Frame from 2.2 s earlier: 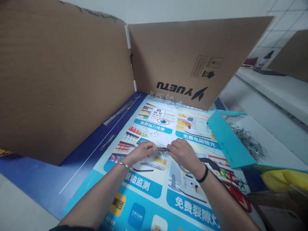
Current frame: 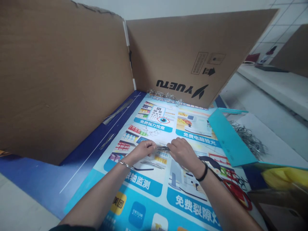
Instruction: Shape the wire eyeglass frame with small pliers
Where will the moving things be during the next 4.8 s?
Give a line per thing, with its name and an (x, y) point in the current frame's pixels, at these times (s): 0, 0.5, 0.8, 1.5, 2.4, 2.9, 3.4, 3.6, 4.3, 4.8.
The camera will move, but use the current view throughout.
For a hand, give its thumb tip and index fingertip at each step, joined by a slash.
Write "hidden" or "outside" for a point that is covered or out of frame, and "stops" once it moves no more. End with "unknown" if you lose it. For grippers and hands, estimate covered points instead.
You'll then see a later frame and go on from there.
small pliers: (167, 149) (166, 148) (166, 148) (167, 147) (166, 151) (167, 151) (167, 152) (168, 151) (171, 145) (179, 147)
left hand: (157, 147)/(155, 151) (156, 146)/(155, 149) (156, 147)/(155, 149) (156, 147)/(156, 148) (152, 141)/(152, 144) (152, 142)/(152, 144) (154, 142)/(152, 144) (154, 142)/(152, 144) (156, 143)/(154, 146) (159, 148)/(156, 151)
right hand: (170, 149)/(170, 149) (171, 148)/(171, 149) (171, 148)/(170, 148) (171, 148)/(170, 148) (161, 153)/(164, 150) (162, 153)/(164, 150) (162, 153)/(164, 151) (163, 152)/(165, 150) (167, 148)/(169, 143) (174, 150)/(176, 146)

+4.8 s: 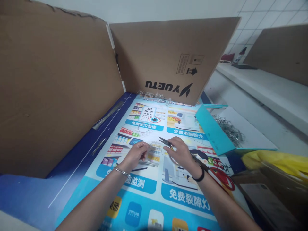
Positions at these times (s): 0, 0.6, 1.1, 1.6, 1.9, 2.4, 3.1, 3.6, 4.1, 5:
small pliers: (169, 144) (161, 159) (162, 159) (165, 154) (166, 151) (173, 149) (171, 153) (172, 154) (170, 155) (169, 155)
wire eyeglass frame: (152, 150) (152, 152) (152, 153) (156, 151) (157, 152) (157, 152) (155, 151) (156, 151) (157, 154) (155, 151)
left hand: (150, 146)/(148, 150) (150, 146)/(148, 148) (151, 146)/(148, 149) (152, 147)/(150, 151) (155, 149)/(152, 153) (154, 148)/(152, 153) (152, 148)/(150, 151) (154, 151)/(155, 148) (157, 154)/(156, 154) (152, 147)/(153, 150)
right hand: (164, 147)/(166, 143) (158, 159)/(157, 156) (158, 159)/(159, 156) (163, 154)/(162, 152) (164, 153)/(164, 150) (171, 152)/(171, 151) (171, 155)/(170, 155) (171, 157)/(171, 157) (169, 158)/(172, 161) (166, 159)/(166, 158)

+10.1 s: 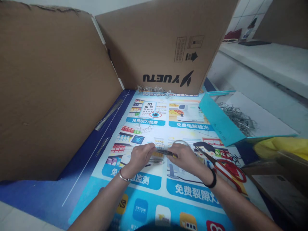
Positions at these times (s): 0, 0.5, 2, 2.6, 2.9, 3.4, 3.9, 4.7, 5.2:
small pliers: (168, 153) (169, 152) (168, 127) (168, 125) (168, 127) (166, 130) (168, 128) (160, 142) (154, 143)
wire eyeglass frame: (157, 150) (157, 149) (157, 129) (155, 127) (154, 131) (154, 133) (154, 130) (147, 127) (147, 126)
left hand: (154, 149)/(154, 146) (154, 149)/(155, 145) (157, 124)/(157, 127) (156, 123)/(155, 127) (156, 125)/(155, 128) (155, 130)/(154, 132) (155, 128)/(154, 131) (148, 119)/(147, 122) (148, 119)/(147, 123)
right hand: (169, 155)/(169, 156) (168, 155)/(168, 155) (167, 130)/(170, 133) (165, 128)/(169, 132) (165, 130)/(168, 133) (165, 135)/(168, 136) (166, 130)/(168, 131) (163, 141)/(164, 142) (157, 141)/(157, 144)

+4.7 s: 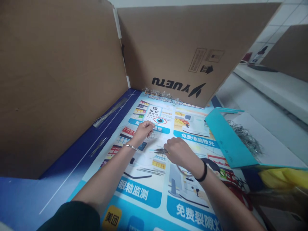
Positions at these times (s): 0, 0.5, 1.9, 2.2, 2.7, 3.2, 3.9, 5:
small pliers: (165, 151) (157, 152) (164, 144) (174, 134) (172, 136) stops
wire eyeglass frame: (153, 133) (152, 132) (156, 135) (162, 137) (161, 137) (162, 135) (161, 136) (161, 138)
left hand: (155, 125)/(153, 128) (155, 125)/(153, 128) (158, 127)/(156, 132) (164, 133)/(164, 135) (164, 133)/(162, 136) (159, 132)/(160, 134) (160, 127)/(161, 135) (161, 130)/(161, 137)
right hand: (168, 151)/(168, 152) (161, 151)/(160, 154) (167, 143)/(167, 147) (171, 137)/(171, 138) (169, 139)/(170, 141) (170, 137)/(171, 139) stops

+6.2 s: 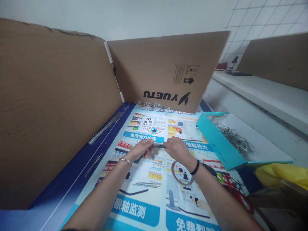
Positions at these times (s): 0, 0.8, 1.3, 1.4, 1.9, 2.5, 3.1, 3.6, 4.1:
small pliers: (163, 146) (166, 145) (168, 141) (165, 143) stops
right hand: (167, 147)/(166, 148) (166, 146)/(166, 148) (168, 142)/(166, 141) stops

